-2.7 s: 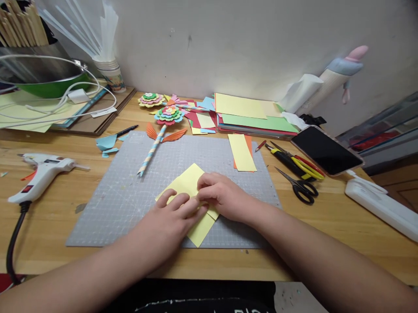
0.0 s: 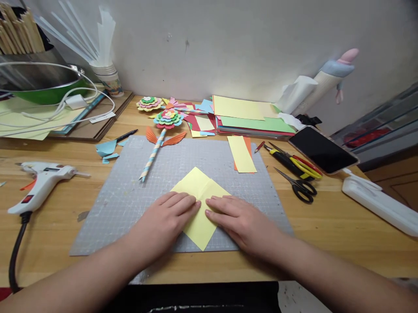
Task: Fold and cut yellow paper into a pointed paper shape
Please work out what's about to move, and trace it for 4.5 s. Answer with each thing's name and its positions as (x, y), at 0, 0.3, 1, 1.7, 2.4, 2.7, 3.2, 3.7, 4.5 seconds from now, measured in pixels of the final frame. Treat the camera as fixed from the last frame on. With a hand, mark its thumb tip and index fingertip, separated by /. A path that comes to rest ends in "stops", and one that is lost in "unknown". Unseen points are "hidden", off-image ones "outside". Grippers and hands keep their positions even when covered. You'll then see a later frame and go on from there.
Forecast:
left hand: (193, 216)/(202, 206) (194, 217)/(204, 208) (190, 214)/(202, 202) (191, 213)/(204, 207) (190, 214)/(203, 207) (192, 213)/(205, 207) (191, 214)/(203, 208) (188, 217)/(203, 207) (184, 224)/(204, 209)
right hand: (218, 222)/(203, 217) (217, 226)/(205, 219) (212, 214)/(204, 214) (212, 210)/(201, 201) (218, 186)/(208, 179) (213, 195)/(203, 181) (216, 235)/(204, 213) (232, 247)/(215, 226) (301, 166)/(299, 163)

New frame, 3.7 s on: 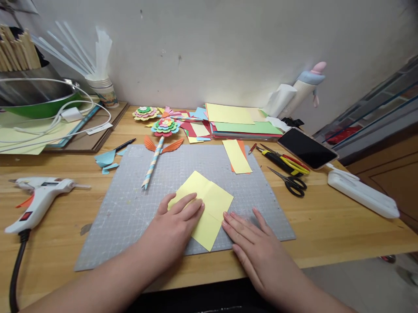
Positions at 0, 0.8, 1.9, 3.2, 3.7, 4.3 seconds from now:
folded yellow paper: (202, 207) (203, 207) (204, 207) (206, 209) (199, 221) (199, 196)
yellow and black utility knife: (280, 162) (281, 162) (306, 164) (286, 210) (273, 213) (263, 210)
left hand: (193, 220)/(207, 209) (190, 226)/(208, 210) (195, 222)/(209, 212) (214, 198)/(215, 179) (220, 210)/(217, 194) (209, 178)/(209, 176)
right hand: (238, 244)/(220, 226) (292, 163)/(290, 161) (308, 156)/(294, 155) (276, 203)/(263, 191) (266, 207)/(256, 194) (254, 217)/(249, 190)

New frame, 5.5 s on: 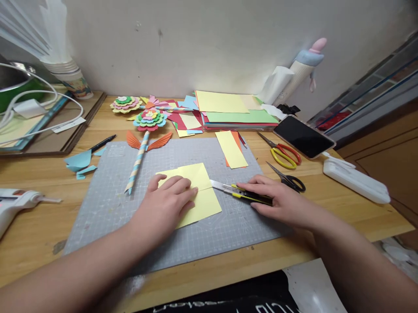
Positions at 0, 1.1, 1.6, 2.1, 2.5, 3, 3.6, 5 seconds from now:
yellow and black utility knife: (247, 195) (242, 203) (238, 204) (236, 207) (233, 210) (247, 200) (235, 208) (233, 219)
left hand: (191, 200)/(196, 197) (190, 199)/(189, 203) stops
right hand: (255, 203)/(235, 187) (252, 212)/(229, 193) (248, 214)/(225, 196) (246, 216)/(221, 197) (249, 218)/(222, 201) (254, 210)/(237, 191) (246, 215)/(224, 197) (241, 229)/(219, 207)

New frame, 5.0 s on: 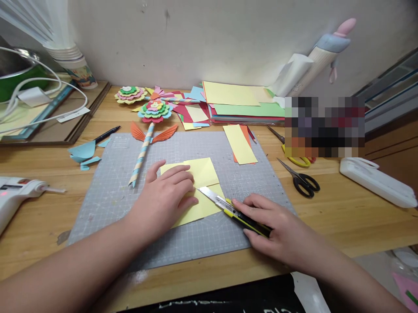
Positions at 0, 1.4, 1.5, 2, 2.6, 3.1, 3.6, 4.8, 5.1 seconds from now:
yellow and black utility knife: (240, 217) (244, 241) (243, 239) (245, 242) (244, 239) (240, 238) (239, 251) (241, 228) (239, 224)
left hand: (194, 196)/(192, 197) (192, 203)/(196, 202) (192, 202)/(197, 198) (191, 200)/(197, 197) (193, 205)/(195, 195) (194, 205)/(195, 198) (194, 205)/(194, 198) (191, 199)/(196, 198) (191, 198)/(195, 198)
right hand: (249, 228)/(226, 204) (263, 253)/(231, 228) (263, 253)/(231, 229) (265, 254)/(232, 232) (261, 250)/(233, 232) (260, 248)/(232, 230) (251, 262)/(230, 239) (247, 235)/(228, 218) (246, 229)/(227, 213)

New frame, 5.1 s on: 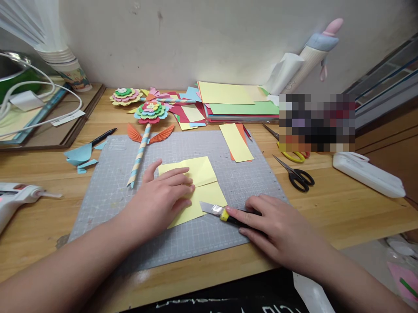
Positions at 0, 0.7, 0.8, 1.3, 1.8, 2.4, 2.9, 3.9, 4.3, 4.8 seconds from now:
yellow and black utility knife: (238, 220) (234, 228) (235, 227) (236, 221) (233, 216) (238, 222) (234, 222) (236, 217) (240, 218) (242, 224)
left hand: (190, 197)/(194, 197) (188, 197)/(194, 196) (188, 197)/(192, 198) (186, 194)/(191, 200) (187, 193)/(191, 200) (187, 193)/(191, 201) (187, 194)/(191, 200) (186, 194)/(192, 200) (186, 193)/(192, 201) (193, 208)/(193, 200)
right hand: (245, 225)/(225, 211) (242, 234)/(221, 218) (243, 233)/(222, 218) (243, 226)/(222, 213) (241, 222)/(220, 210) (245, 230)/(225, 215) (243, 229)/(223, 213) (243, 224)/(223, 210) (248, 223)/(227, 209) (251, 231)/(230, 219)

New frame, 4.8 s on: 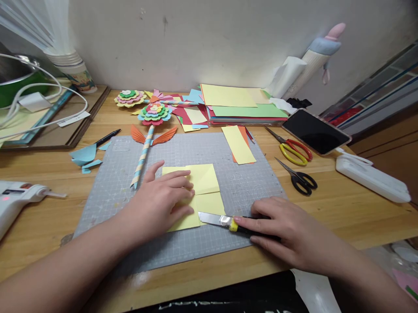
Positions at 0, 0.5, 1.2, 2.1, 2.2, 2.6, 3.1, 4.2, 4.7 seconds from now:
yellow and black utility knife: (244, 226) (249, 226) (237, 218) (236, 214) (236, 214) (238, 207) (236, 200) (269, 223) (277, 215)
left hand: (196, 210)/(195, 201) (194, 217)/(196, 205) (191, 205)/(196, 205) (186, 201)/(195, 203) (185, 202)/(195, 203) (186, 201)/(195, 204) (185, 202)/(195, 204) (187, 200)/(194, 203) (219, 242)/(226, 215)
right hand: (254, 234)/(232, 221) (259, 233)/(236, 220) (245, 224)/(225, 209) (243, 220)/(223, 207) (243, 220)/(223, 207) (241, 212)/(224, 204) (240, 204)/(222, 198) (279, 226)/(255, 216) (286, 224)/(265, 208)

